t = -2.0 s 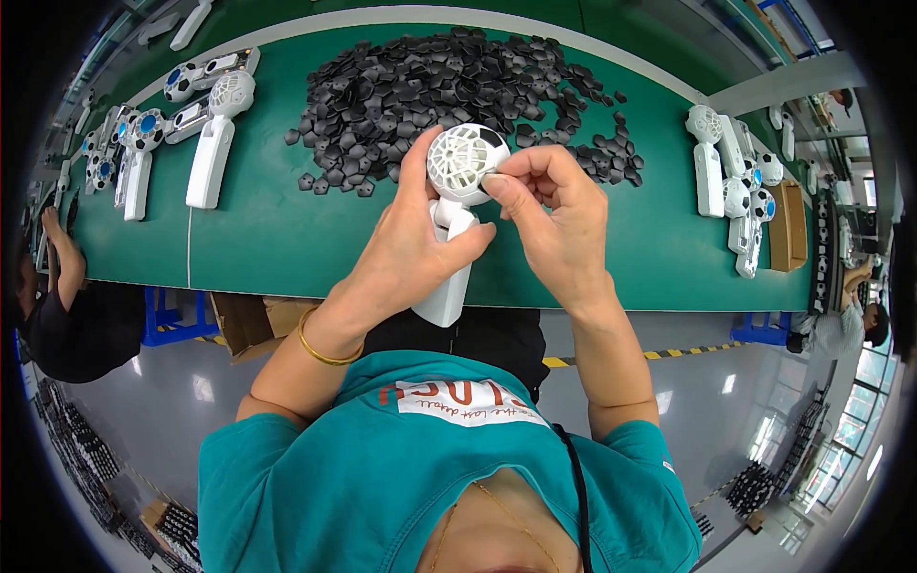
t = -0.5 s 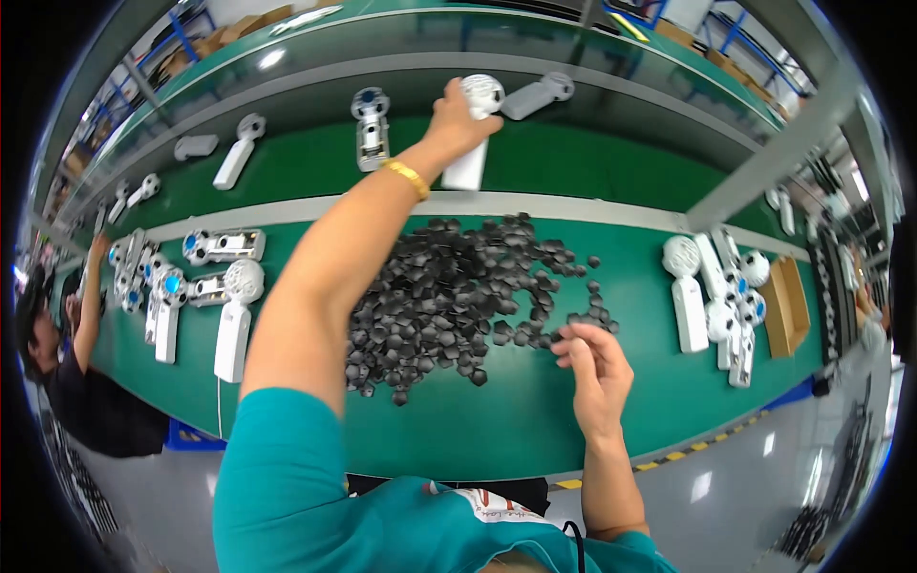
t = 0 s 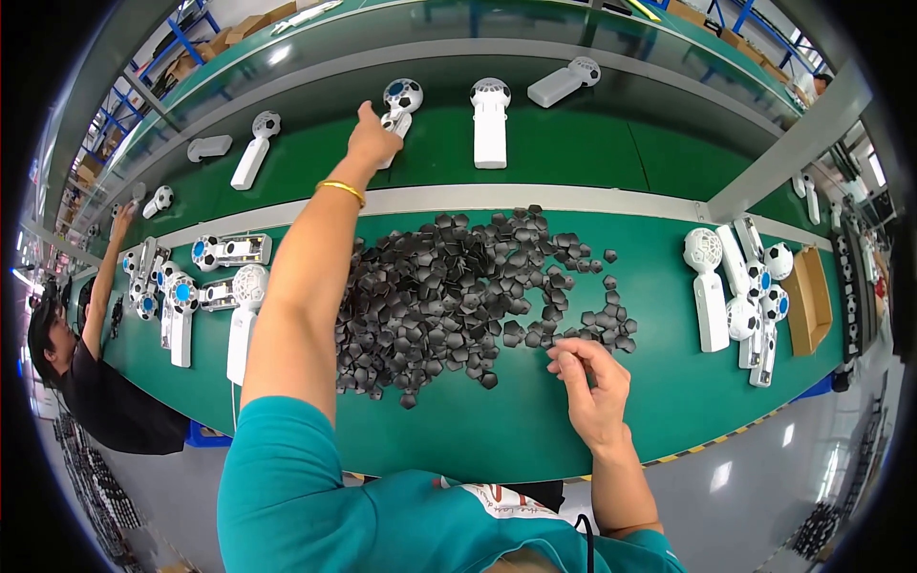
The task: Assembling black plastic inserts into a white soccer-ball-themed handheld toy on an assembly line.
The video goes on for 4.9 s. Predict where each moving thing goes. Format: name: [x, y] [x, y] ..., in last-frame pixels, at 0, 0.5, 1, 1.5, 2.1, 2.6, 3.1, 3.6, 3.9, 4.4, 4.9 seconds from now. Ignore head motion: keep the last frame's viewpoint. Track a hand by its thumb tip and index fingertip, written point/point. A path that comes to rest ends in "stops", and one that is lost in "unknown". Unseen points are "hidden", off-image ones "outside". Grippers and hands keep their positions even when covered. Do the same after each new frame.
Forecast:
white soccer-ball handheld fan: [396, 120] [430, 346] [396, 413] [398, 400] [394, 401] [392, 396] [399, 396] [393, 407] [398, 412] [412, 397] [389, 388]
black pentagon insert: hidden hidden hidden hidden hidden hidden hidden [459, 424] [448, 432] [443, 428] [420, 410]
left hand: [396, 135]/[368, 106] [361, 320]/[402, 271] [410, 402]/[408, 360] [407, 393]/[409, 357] [412, 390]/[411, 353] [413, 390]/[406, 352] [432, 400]/[417, 358] [418, 386]/[411, 349] [426, 410]/[415, 362] [426, 403]/[419, 364] [392, 373]/[400, 348]
right hand: [564, 354]/[560, 343] [508, 364]/[559, 272] [426, 435]/[438, 394] [556, 340]/[557, 326] [564, 328]/[560, 323] [571, 341]/[572, 329] [564, 339]/[568, 340] [465, 422]/[467, 414] [454, 431]/[457, 420] [452, 426]/[459, 406] [547, 320]/[546, 308]

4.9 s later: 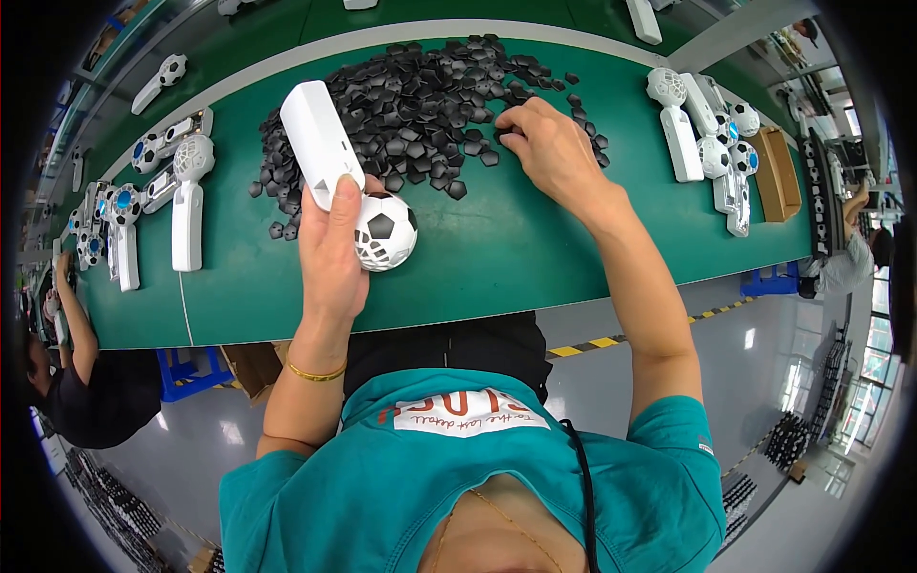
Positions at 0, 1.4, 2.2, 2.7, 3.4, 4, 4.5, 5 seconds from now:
white soccer-ball handheld fan: [344, 179] [350, 174] [335, 166] [331, 159] [347, 165] [356, 196] [433, 243] [397, 234]
black pentagon insert: [381, 226] [386, 189] [364, 189] [348, 167] [344, 147] [341, 178] hidden hidden
black pentagon insert: [503, 132] [418, 224] [394, 222] [383, 199] [388, 162] [382, 218] [435, 197] hidden
black pentagon insert: hidden hidden hidden hidden [400, 208] [430, 231] [457, 250] [409, 154]
left hand: [346, 180]/[354, 160] [339, 163]/[361, 154] [325, 163]/[342, 147] [314, 152]/[342, 138] [313, 146]/[355, 130] [293, 181]/[351, 152] [446, 287]/[440, 173] [432, 233]/[416, 173]
right hand: [511, 136]/[508, 124] [415, 222]/[430, 201] [556, 153]/[551, 142] [541, 146]/[539, 138] [401, 215]/[416, 195] [376, 270]/[362, 155] [462, 251]/[443, 175] [569, 163]/[568, 150]

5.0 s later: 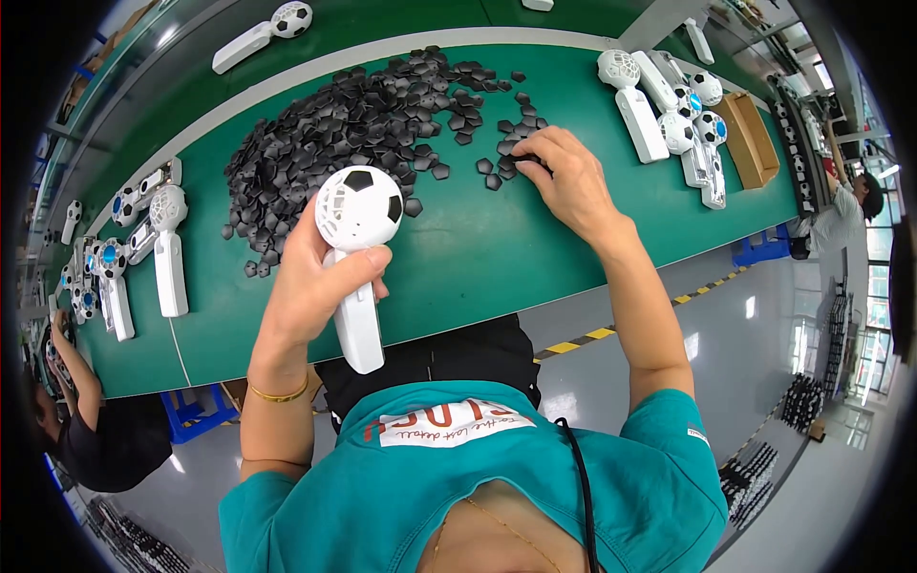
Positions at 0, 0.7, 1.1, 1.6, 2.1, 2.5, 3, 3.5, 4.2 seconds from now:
white soccer-ball handheld fan: [357, 258] [361, 255] [363, 255] [365, 226] [373, 234] [373, 185] [263, 29] [286, 25] [307, 2]
white soccer-ball handheld fan: outside outside outside outside outside outside outside outside [392, 129]
black pentagon insert: [358, 179] [350, 172] [356, 174] [341, 138] [381, 144] [377, 99] hidden hidden hidden
black pentagon insert: hidden hidden hidden [416, 174] [381, 196] [380, 139] hidden hidden hidden
left hand: [387, 253]/[370, 196] [384, 238]/[371, 197] [384, 235]/[368, 193] [387, 216]/[352, 161] [413, 234]/[354, 156] [404, 185]/[353, 106] [285, 8]/outside [305, 15]/outside [409, 93]/[415, 55]
right hand: [528, 161]/[524, 149] [530, 154]/[531, 141] [519, 148]/[526, 140] [434, 182]/[413, 164] [391, 189]/[396, 173] [383, 134]/[378, 77] outside outside [445, 71]/[410, 37]

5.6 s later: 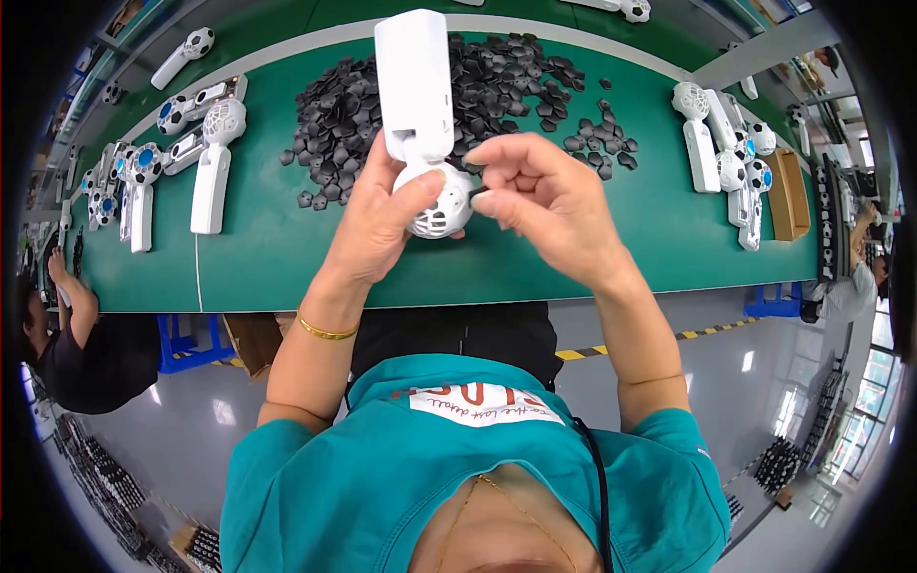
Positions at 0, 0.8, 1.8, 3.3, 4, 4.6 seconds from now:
white soccer-ball handheld fan: [424, 132] [456, 140] [410, 115] [392, 111] [369, 123] [399, 135]
black pentagon insert: [477, 195] hidden [431, 170] [410, 141] [400, 134] [406, 109]
black pentagon insert: hidden hidden [555, 127] [429, 180] [427, 171] [446, 130]
left hand: [436, 169]/[432, 123] [467, 185]/[447, 140] [421, 135]/[419, 112] [389, 123]/[407, 108] [377, 120]/[394, 110] [375, 108]/[430, 107]
right hand: [478, 194]/[477, 183] [463, 216]/[475, 193] [572, 123]/[564, 114] [583, 110]/[586, 102] [590, 110]/[594, 104] [453, 181]/[466, 168]

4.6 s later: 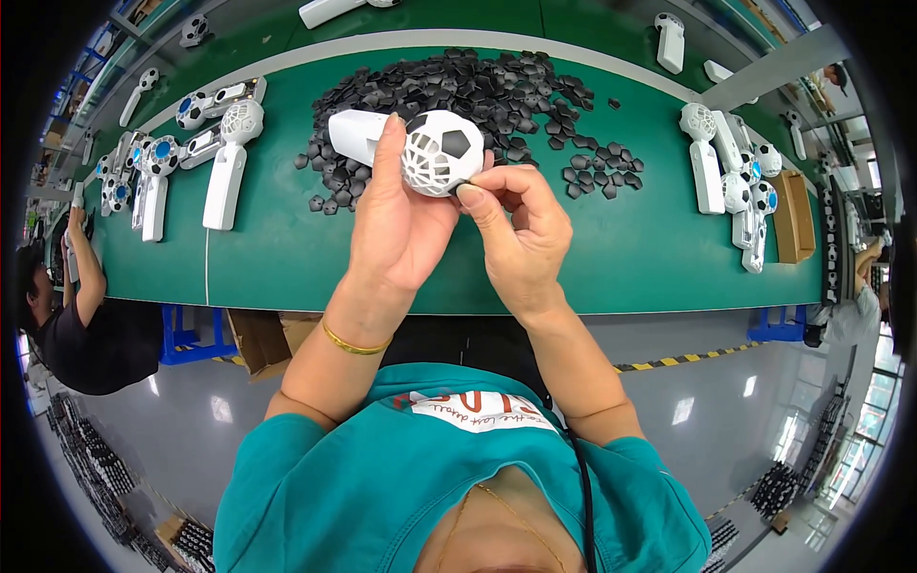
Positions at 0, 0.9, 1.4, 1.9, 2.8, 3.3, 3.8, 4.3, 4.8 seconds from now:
white soccer-ball handheld fan: [408, 146] [408, 147] [434, 169] [461, 245] [450, 229] [446, 222] [456, 218] [457, 224] [453, 237]
black pentagon insert: [454, 143] [442, 138] [476, 176] hidden hidden hidden hidden hidden hidden
black pentagon insert: [460, 189] [454, 186] [488, 199] [517, 210] [487, 163] [475, 148] [470, 138] [472, 141] [472, 153]
black pentagon insert: hidden hidden hidden hidden hidden hidden [492, 182] [480, 188] [477, 194]
left hand: [387, 119]/[439, 120] [365, 121]/[437, 108] [367, 153]/[436, 136] [500, 260]/[504, 160] [495, 227]/[466, 152] [490, 215]/[456, 145] [491, 202]/[448, 138] [489, 208]/[448, 140] [485, 222]/[454, 159]
right hand: [459, 193]/[472, 181] [453, 171]/[479, 108] [456, 240]/[463, 124] [565, 182]/[561, 156] [595, 157]/[598, 141] [589, 146]/[592, 137] [501, 189]/[493, 173] [490, 182]/[495, 174] [486, 188]/[491, 156]

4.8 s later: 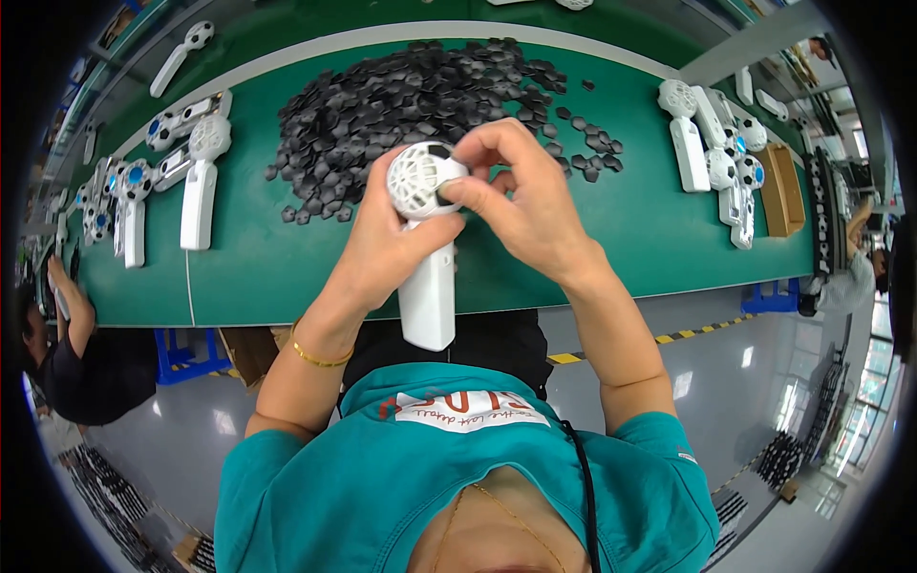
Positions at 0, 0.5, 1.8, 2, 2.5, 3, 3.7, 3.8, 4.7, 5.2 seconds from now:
white soccer-ball handheld fan: [427, 238] [430, 246] [429, 212] [404, 127] outside outside outside outside hidden hidden
white soccer-ball handheld fan: outside outside outside outside outside outside [411, 7] [420, 55] [397, 165] [386, 195]
black pentagon insert: [438, 150] [458, 165] hidden hidden hidden hidden hidden hidden hidden hidden
black pentagon insert: [446, 193] [459, 210] [431, 156] [434, 65] hidden hidden hidden hidden hidden hidden
black pentagon insert: hidden hidden hidden [533, 147] [502, 165] [493, 188] [519, 146] [505, 144] [448, 215] hidden
left hand: [456, 222]/[421, 158] [464, 229]/[429, 161] [380, 143]/[393, 120] [400, 46]/[406, 41] outside outside outside [394, 54]/[394, 38] [436, 171]/[408, 120] [432, 189]/[412, 143]
right hand: [454, 186]/[457, 153] [475, 192]/[473, 163] [471, 161]/[474, 158] [542, 142]/[544, 144] [514, 177]/[511, 167] [497, 190]/[495, 181] [528, 143]/[523, 136] [519, 141]/[511, 132] [451, 212]/[458, 197] [442, 237]/[450, 214]

